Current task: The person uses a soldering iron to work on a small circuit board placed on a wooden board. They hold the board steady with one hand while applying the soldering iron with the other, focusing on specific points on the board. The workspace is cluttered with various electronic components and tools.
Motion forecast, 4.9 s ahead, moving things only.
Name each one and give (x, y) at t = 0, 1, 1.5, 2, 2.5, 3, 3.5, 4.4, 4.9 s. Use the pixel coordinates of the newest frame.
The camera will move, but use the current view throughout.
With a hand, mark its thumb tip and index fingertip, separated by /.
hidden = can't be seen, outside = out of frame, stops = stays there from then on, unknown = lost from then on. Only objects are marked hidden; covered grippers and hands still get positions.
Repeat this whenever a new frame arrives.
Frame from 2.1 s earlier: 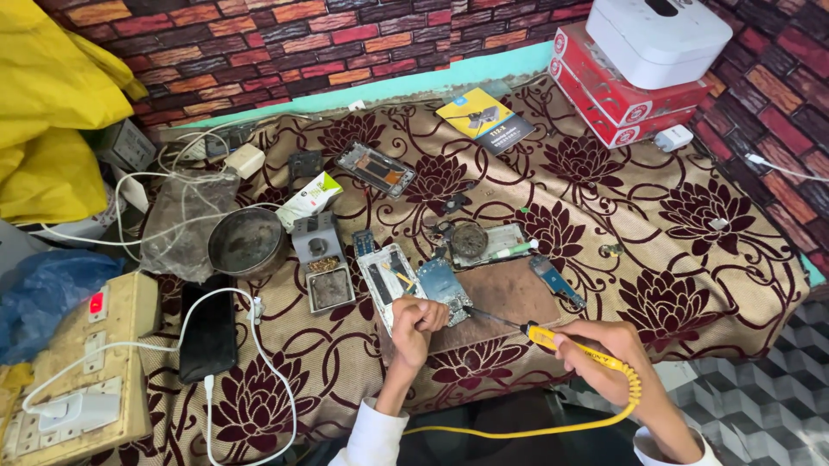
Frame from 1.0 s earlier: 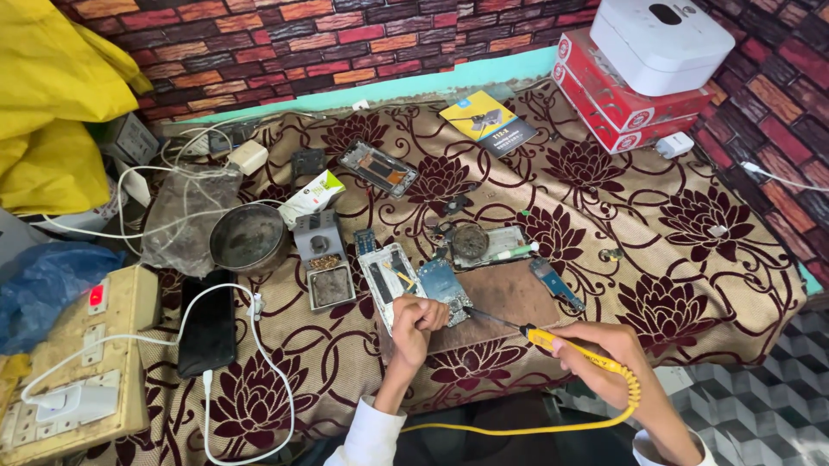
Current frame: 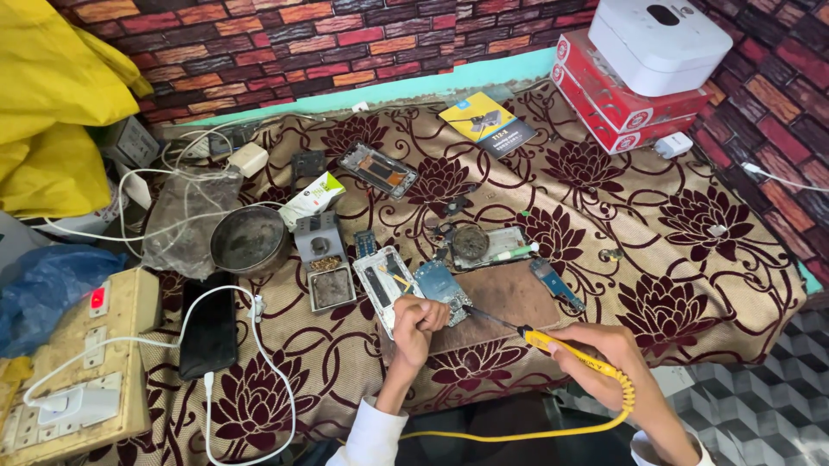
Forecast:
right hand: (559, 355)/(548, 335) (558, 344)/(555, 361) (545, 357)/(539, 336) (560, 339)/(560, 357) (553, 353)/(548, 341) (553, 353)/(546, 337) (550, 354)/(545, 339) (555, 348)/(552, 352) (557, 345)/(551, 350)

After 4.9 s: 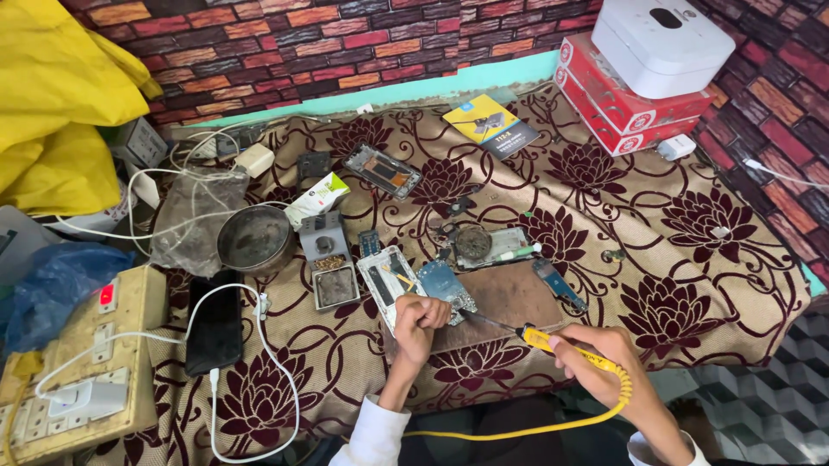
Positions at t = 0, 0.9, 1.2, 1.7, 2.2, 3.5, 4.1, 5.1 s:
yellow soldering iron: (535, 338) (533, 344) (529, 345) (533, 335) (531, 342) (511, 343) (509, 335) (535, 337)
right hand: (558, 345)/(552, 350) (547, 356)/(543, 338) (547, 357)/(543, 344) (553, 342)/(547, 345) (547, 353)/(540, 339) (514, 354)/(517, 341) (515, 346)/(519, 323) (552, 346)/(545, 336)

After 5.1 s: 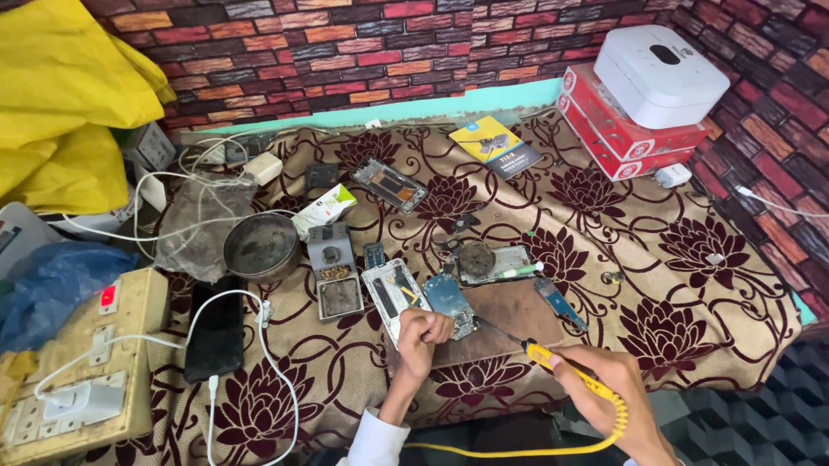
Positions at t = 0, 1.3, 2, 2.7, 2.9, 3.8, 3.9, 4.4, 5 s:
left hand: (428, 316)/(421, 338) (429, 317)/(421, 339) (428, 318)/(420, 340) (428, 318)/(421, 338) (428, 317)/(421, 338) (429, 318)/(419, 338) (429, 318)/(419, 338) (428, 318)/(421, 340) (399, 322)/(403, 341)

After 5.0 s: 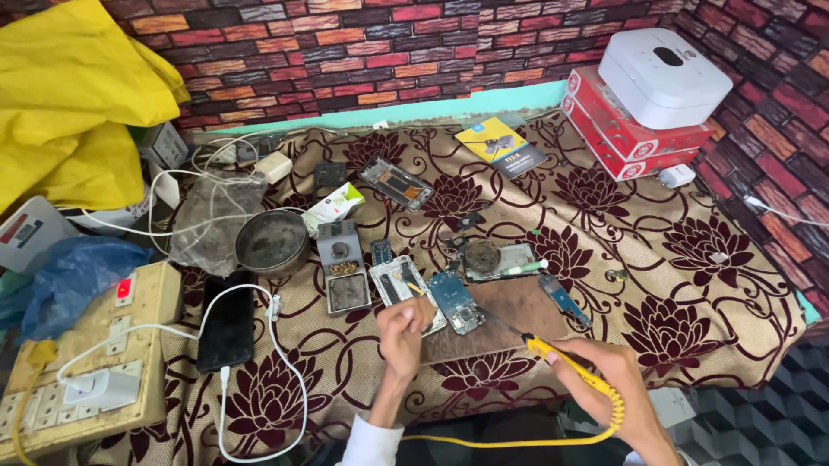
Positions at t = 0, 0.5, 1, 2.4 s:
yellow soldering iron: (540, 347) (598, 322) (567, 322) (380, 271)
thin metal tweezers: (426, 290) (371, 315) (367, 323) (345, 362)
left hand: (406, 315)/(409, 334) (373, 347)/(367, 348) (372, 361)/(365, 361) (364, 439)/(359, 424)
right hand: (553, 360)/(550, 345) (611, 337)/(611, 316) (584, 334)/(579, 313) (384, 282)/(381, 271)

